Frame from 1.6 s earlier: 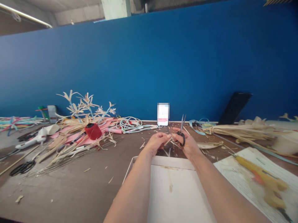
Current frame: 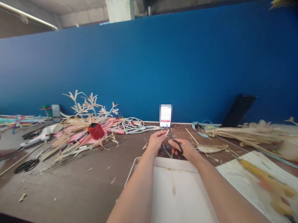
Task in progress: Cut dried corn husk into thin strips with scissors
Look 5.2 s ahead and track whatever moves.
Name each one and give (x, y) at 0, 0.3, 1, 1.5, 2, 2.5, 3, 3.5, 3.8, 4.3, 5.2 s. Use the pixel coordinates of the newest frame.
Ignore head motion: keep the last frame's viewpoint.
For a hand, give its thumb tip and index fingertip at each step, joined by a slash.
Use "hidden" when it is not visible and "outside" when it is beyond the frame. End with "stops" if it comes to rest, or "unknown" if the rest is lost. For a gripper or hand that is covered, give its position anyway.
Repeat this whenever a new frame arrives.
black-handled scissors: (174, 141) (174, 141) (174, 140) (177, 139) (177, 137) (177, 137) (178, 138) (179, 138) (179, 137) (171, 143) (169, 143)
thin dried corn husk strip: (167, 133) (167, 133) (166, 135) (167, 135) (169, 135) (169, 135) (170, 135) (170, 135) (170, 135) (162, 129) (160, 129)
left hand: (168, 134)/(168, 131) (168, 134)/(168, 131) (166, 134)/(166, 134) (169, 137)/(167, 132) (171, 137)/(169, 133) (170, 136)/(169, 133) (171, 137)/(171, 133) (172, 137)/(173, 134) (172, 138)/(170, 138) (163, 130)/(163, 132) (162, 130)/(162, 131)
right hand: (169, 142)/(171, 148) (169, 142)/(172, 149) (170, 141)/(168, 140) (170, 143)/(169, 137) (171, 142)/(170, 136) (171, 142)/(170, 135) (172, 141)/(170, 135) (174, 141)/(170, 134) (173, 140)/(170, 135) (168, 146)/(164, 144) (165, 147)/(164, 144)

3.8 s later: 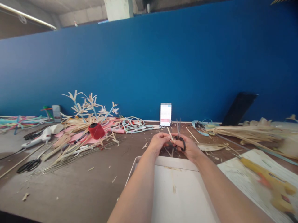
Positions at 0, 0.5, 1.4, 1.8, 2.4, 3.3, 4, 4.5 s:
black-handled scissors: (179, 136) (171, 142) stops
thin dried corn husk strip: (170, 134) (163, 129) (161, 128) (160, 128) (163, 129) stops
left hand: (172, 137)/(170, 137) (163, 130)/(163, 131) (162, 129)/(162, 130) (162, 129)/(161, 130) (165, 131)/(163, 131) (166, 132)/(165, 133) stops
right hand: (174, 140)/(171, 134) (168, 145)/(165, 143) (165, 146)/(164, 143) stops

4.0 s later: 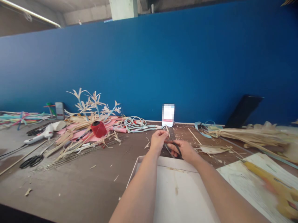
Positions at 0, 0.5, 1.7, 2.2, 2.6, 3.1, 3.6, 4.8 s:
right hand: (168, 144)/(166, 144) (168, 144)/(166, 144) (168, 143)/(170, 148) (168, 145)/(170, 148) (170, 145)/(175, 147) (168, 146)/(172, 147) (166, 146)/(167, 149) (165, 143)/(165, 142)

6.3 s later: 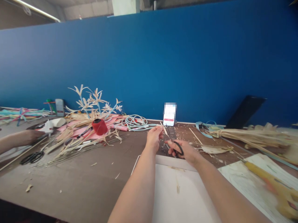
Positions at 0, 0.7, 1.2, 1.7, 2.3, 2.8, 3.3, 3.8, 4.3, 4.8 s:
right hand: (169, 142)/(167, 146) (167, 144)/(165, 148) stops

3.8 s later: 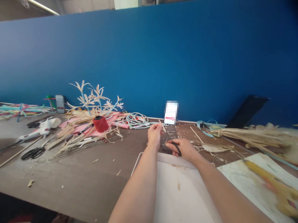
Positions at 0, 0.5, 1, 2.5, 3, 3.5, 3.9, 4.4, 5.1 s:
black-handled scissors: (172, 142) (172, 141) (172, 142) (171, 142) (176, 139) (183, 134) (185, 133) stops
thin dried corn husk strip: (163, 126) (163, 127) (164, 127) (164, 127) (164, 128) (172, 131) (175, 131) (177, 131) (174, 130)
left hand: (162, 124)/(161, 126) (163, 124)/(162, 125) (163, 124)/(162, 125) (162, 124)/(161, 126) (163, 124)/(162, 126) (173, 129)/(171, 131) (173, 130)/(172, 130) (179, 134)/(178, 134) (175, 131)/(174, 133)
right hand: (166, 144)/(166, 146) (167, 143)/(166, 145) (166, 143)/(166, 146) (166, 144)/(167, 147) (169, 138)/(168, 139) (176, 136)/(175, 130) (178, 135)/(177, 130) stops

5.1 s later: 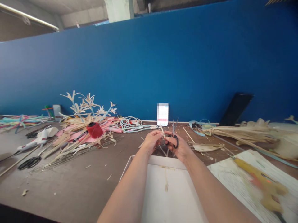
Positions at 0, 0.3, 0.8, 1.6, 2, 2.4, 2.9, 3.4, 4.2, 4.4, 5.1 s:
black-handled scissors: (174, 135) (173, 135) (174, 136) (175, 135) (174, 136) (173, 136) (173, 135) (168, 137) (169, 141) (170, 141) (171, 142)
left hand: (164, 133)/(163, 134) (165, 134)/(164, 135) (165, 134)/(167, 132) (167, 136)/(171, 134) (166, 134)/(170, 134) (162, 130)/(163, 131) (161, 130)/(163, 129) (161, 130)/(162, 129) (162, 131)/(163, 130) stops
right hand: (167, 137)/(166, 132) (167, 137)/(166, 132) (167, 138)/(165, 133) (170, 138)/(168, 136) (169, 139)/(167, 136) (167, 138)/(165, 132) (166, 138)/(165, 132) (163, 138)/(162, 135) (163, 143)/(163, 142) (165, 144)/(164, 142) (166, 146)/(166, 145)

